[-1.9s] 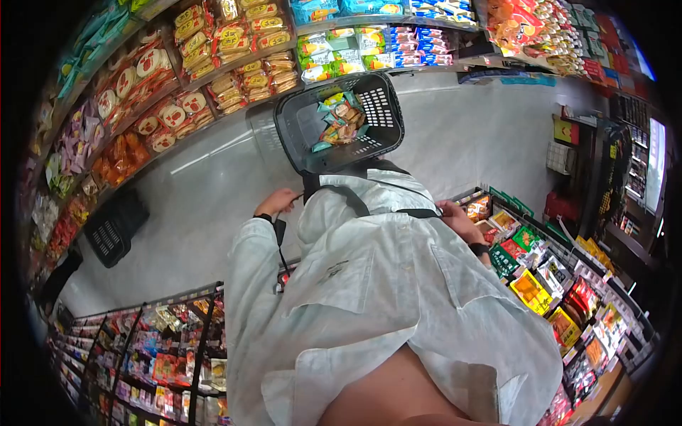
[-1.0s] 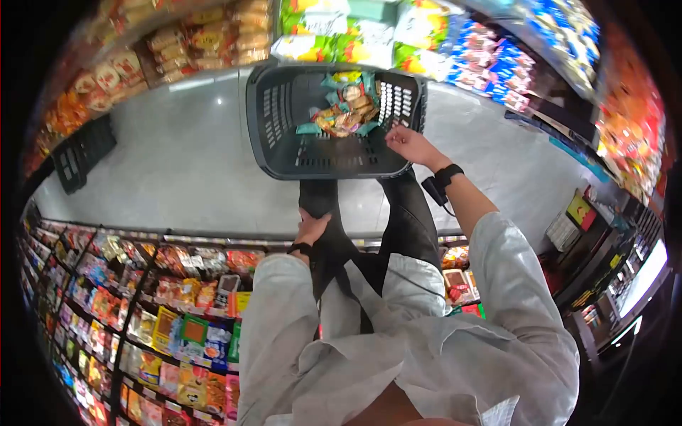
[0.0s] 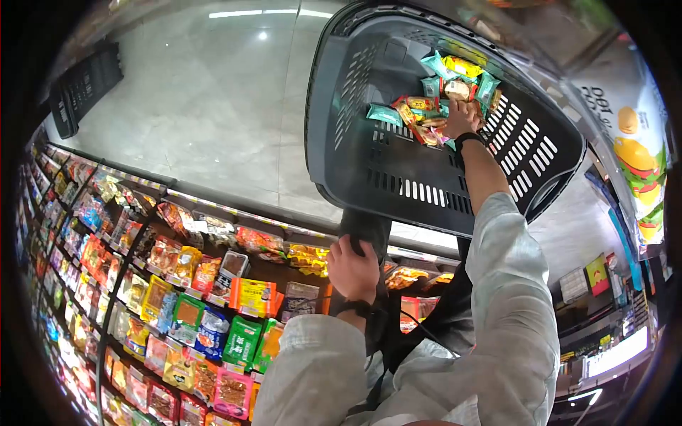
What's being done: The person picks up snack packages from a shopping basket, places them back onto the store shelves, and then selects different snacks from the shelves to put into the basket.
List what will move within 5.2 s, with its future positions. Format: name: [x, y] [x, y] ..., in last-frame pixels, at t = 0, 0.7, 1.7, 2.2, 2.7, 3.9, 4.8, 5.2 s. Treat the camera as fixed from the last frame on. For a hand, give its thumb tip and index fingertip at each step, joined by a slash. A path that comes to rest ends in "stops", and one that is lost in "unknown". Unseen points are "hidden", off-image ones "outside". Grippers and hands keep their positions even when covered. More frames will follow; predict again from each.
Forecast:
yellow snack packet with red ends: hidden hidden hidden hidden hidden outside [176, 405] [160, 382]
bunch of yellow and red snack packets: hidden [449, 131] [425, 120] [423, 125] [453, 131] outside outside outside
left hand: [362, 242]/[348, 238] [371, 243]/[356, 239] [368, 243]/[354, 237] [368, 242]/[353, 235] [369, 243]/[356, 238] outside [175, 406]/[175, 397] [158, 385]/[162, 376]
right hand: [445, 128]/[451, 99] [450, 141]/[457, 127] [418, 131]/[434, 99] [416, 118]/[441, 108] [443, 140]/[460, 118] outside outside outside

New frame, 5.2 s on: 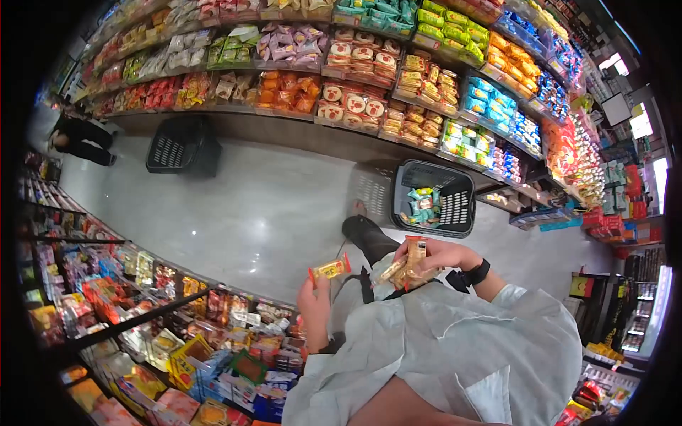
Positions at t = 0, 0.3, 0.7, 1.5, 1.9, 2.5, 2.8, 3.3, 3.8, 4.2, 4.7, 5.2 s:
yellow snack packet with red ends: [329, 269] [300, 217] [312, 140] [371, 62] [410, 71] [415, 75] [414, 78] hidden hidden hidden hidden hidden
round rice cracker in clear wrapper: [392, 269] [355, 225] [346, 150] [380, 71] [416, 68] [428, 81] [430, 75] [422, 73] [375, 86] [381, 73] [416, 123] [434, 157]
bunch of yellow and red snack packets: [413, 264] [378, 211] [369, 150] [395, 77] [428, 78] [438, 88] [440, 82] [433, 82] [408, 90] [420, 103] [432, 161] [434, 186]
left hand: [322, 277]/[321, 279] [293, 224]/[292, 230] [306, 142]/[304, 149] [363, 56]/[362, 67] [405, 64]/[396, 74] [413, 75]/[409, 79] [412, 78]/[409, 80] [417, 70]/[414, 70] [370, 83]/[366, 88] [375, 70]/[372, 73] [412, 122]/[409, 118] [431, 161]/[433, 151]
right hand: [418, 271]/[398, 259] [378, 216]/[354, 217] [362, 148]/[347, 152] [389, 70]/[392, 71] [427, 68]/[424, 74] [438, 80]/[433, 87] [438, 75]/[430, 78] [430, 74]/[428, 79] [404, 85]/[409, 88] [422, 94]/[421, 102] [432, 155]/[430, 155] [434, 179]/[436, 182]

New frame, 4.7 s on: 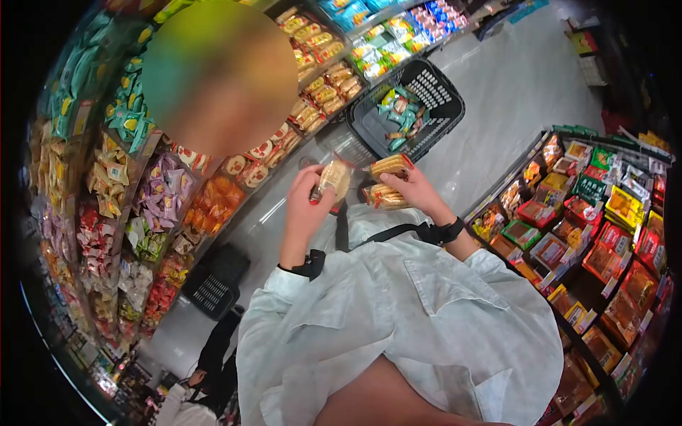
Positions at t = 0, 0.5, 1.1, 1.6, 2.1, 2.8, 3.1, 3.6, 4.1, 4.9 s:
round rice cracker in clear wrapper: [335, 179] [388, 190] [340, 158] [250, 154] [244, 132] [241, 111] [243, 111] [246, 121] [245, 120] [251, 131]
bunch of yellow and red snack packets: [388, 180] [412, 191] [364, 165] [294, 117] [301, 31] [287, 36] [285, 37] [291, 21] [291, 22] [306, 42]
left hand: [331, 186]/[323, 183] [390, 198]/[381, 186] [336, 168]/[335, 148] [236, 143]/[238, 132] [231, 120]/[234, 113] [228, 101]/[232, 95] [229, 101]/[234, 95] [231, 111]/[235, 103] [231, 107]/[234, 101] [239, 117]/[244, 111]
right hand: [382, 177]/[378, 169] [405, 190]/[409, 176] [363, 168]/[378, 155] [298, 126]/[309, 111] [302, 31]/[307, 14] [282, 50]/[280, 35] [282, 48]/[282, 35] [288, 28]/[301, 13] [288, 37]/[301, 24] [314, 37]/[319, 34]

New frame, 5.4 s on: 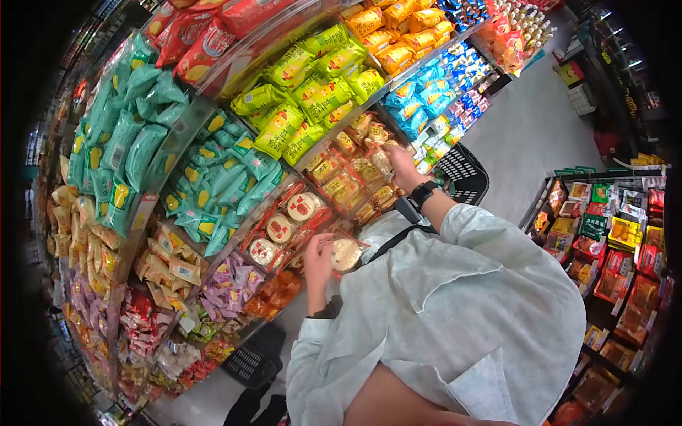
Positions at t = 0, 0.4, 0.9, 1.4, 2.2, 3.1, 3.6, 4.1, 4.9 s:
round rice cracker in clear wrapper: [344, 253] [346, 243] [355, 230] [363, 237] [360, 284] [382, 322] [440, 331] [437, 323] [253, 238]
bunch of yellow and red snack packets: [378, 155] [372, 157] [399, 153] [389, 144] hidden hidden hidden hidden hidden
left hand: [330, 243]/[332, 236] [330, 233]/[332, 226] [340, 220]/[342, 213] [346, 227]/[348, 220] [348, 274]/[347, 269] [376, 329]/[373, 322] [432, 340]/[428, 332] [429, 325]/[421, 319] [267, 227]/[251, 224]
right hand: [383, 146]/[380, 149] [370, 140]/[365, 146] [399, 140]/[390, 139] [382, 152]/[397, 125] [374, 230]/[374, 225] [392, 324]/[388, 312] [450, 328]/[449, 322] [449, 325]/[444, 319] [428, 274]/[426, 267]

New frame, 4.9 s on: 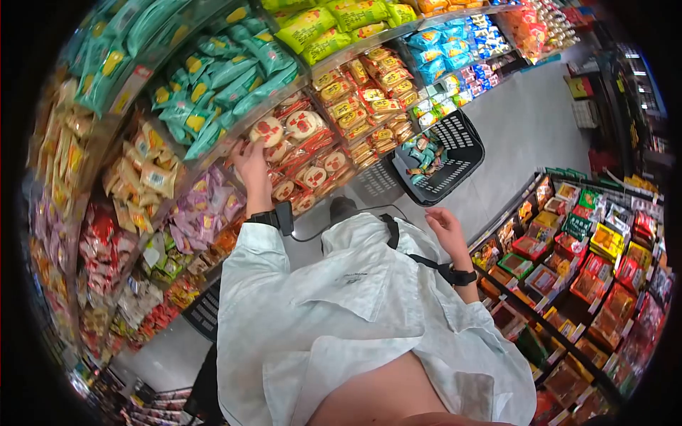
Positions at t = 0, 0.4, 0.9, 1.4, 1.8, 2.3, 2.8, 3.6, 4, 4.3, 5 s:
round rice cracker in clear wrapper: [242, 152] [258, 133] hidden hidden hidden hidden hidden hidden hidden hidden hidden
left hand: [260, 141]/[242, 138] [260, 115]/[251, 113] [282, 183]/[278, 178] [374, 269]/[374, 275] [374, 187]/[376, 195] [395, 223]/[395, 223] [443, 301]/[439, 300] [442, 241]/[436, 242] [473, 239]/[449, 241] [456, 228]/[444, 233] [446, 223]/[444, 221]
right hand: [428, 218]/[427, 211] [438, 217]/[437, 212] [468, 198]/[464, 194] [481, 224]/[479, 225] [486, 243]/[482, 244] [496, 234]/[494, 234] [514, 210]/[512, 210] [512, 201]/[511, 201] [445, 148]/[445, 148] [436, 154]/[438, 152] [431, 161]/[428, 150]

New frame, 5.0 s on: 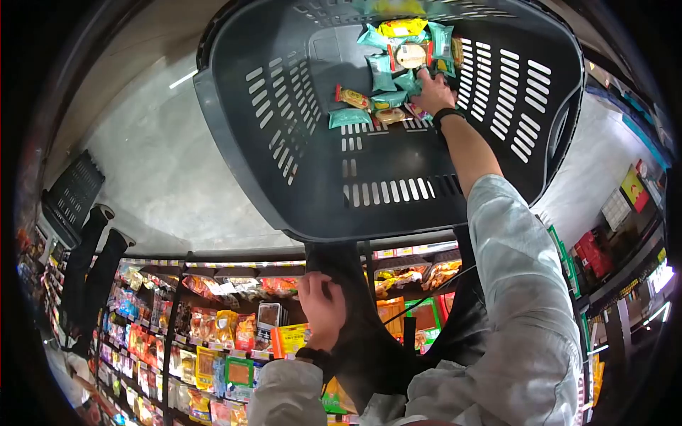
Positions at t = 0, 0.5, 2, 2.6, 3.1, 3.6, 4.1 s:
bunch of teal snack packets: [424, 81] [422, 106] [414, 99] [404, 242] outside hidden hidden
small golden snack packet with red ends: hidden hidden hidden [486, 245] outside hidden hidden
left hand: [331, 285]/[328, 280] [330, 280]/[328, 278] [327, 280]/[326, 279] [279, 283]/[276, 277] [186, 369]/[188, 361] unknown
right hand: [413, 100]/[422, 77] [404, 124]/[421, 96] [407, 119]/[403, 101] [440, 229]/[446, 204] outside unknown

